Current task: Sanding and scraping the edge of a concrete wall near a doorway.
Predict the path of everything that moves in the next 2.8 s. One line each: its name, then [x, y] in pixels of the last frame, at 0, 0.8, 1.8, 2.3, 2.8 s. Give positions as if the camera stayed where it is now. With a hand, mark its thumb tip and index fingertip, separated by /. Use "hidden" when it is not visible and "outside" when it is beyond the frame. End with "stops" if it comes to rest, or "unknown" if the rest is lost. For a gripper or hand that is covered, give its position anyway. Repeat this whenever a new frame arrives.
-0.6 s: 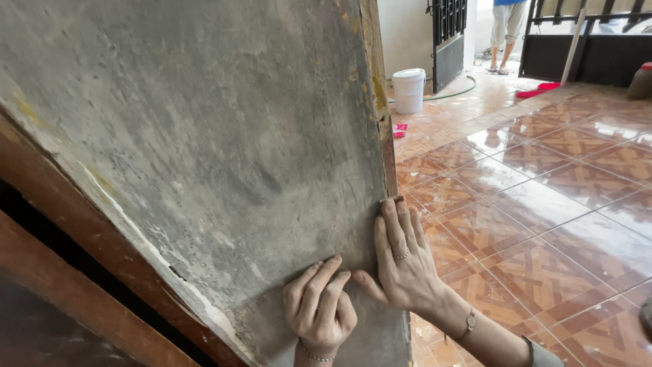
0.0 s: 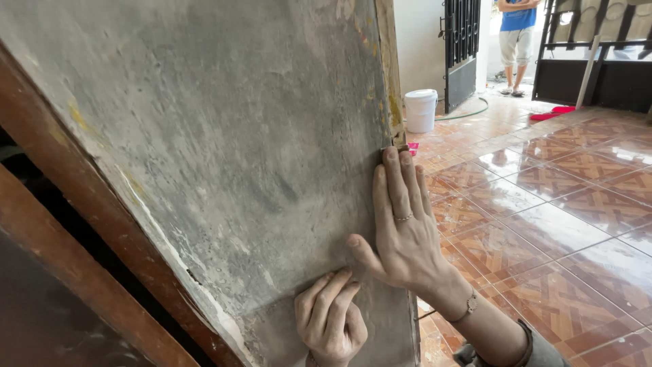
small piece of brown sandpaper: [396, 152] [405, 160] [411, 194] [414, 232] [410, 230]
left hand: [344, 292]/[354, 283] [336, 298]/[338, 291] [344, 291]/[347, 278] stops
right hand: [352, 241]/[388, 175] [358, 249]/[395, 183] [370, 270]/[399, 199] [380, 296]/[404, 230] [381, 298]/[403, 233]

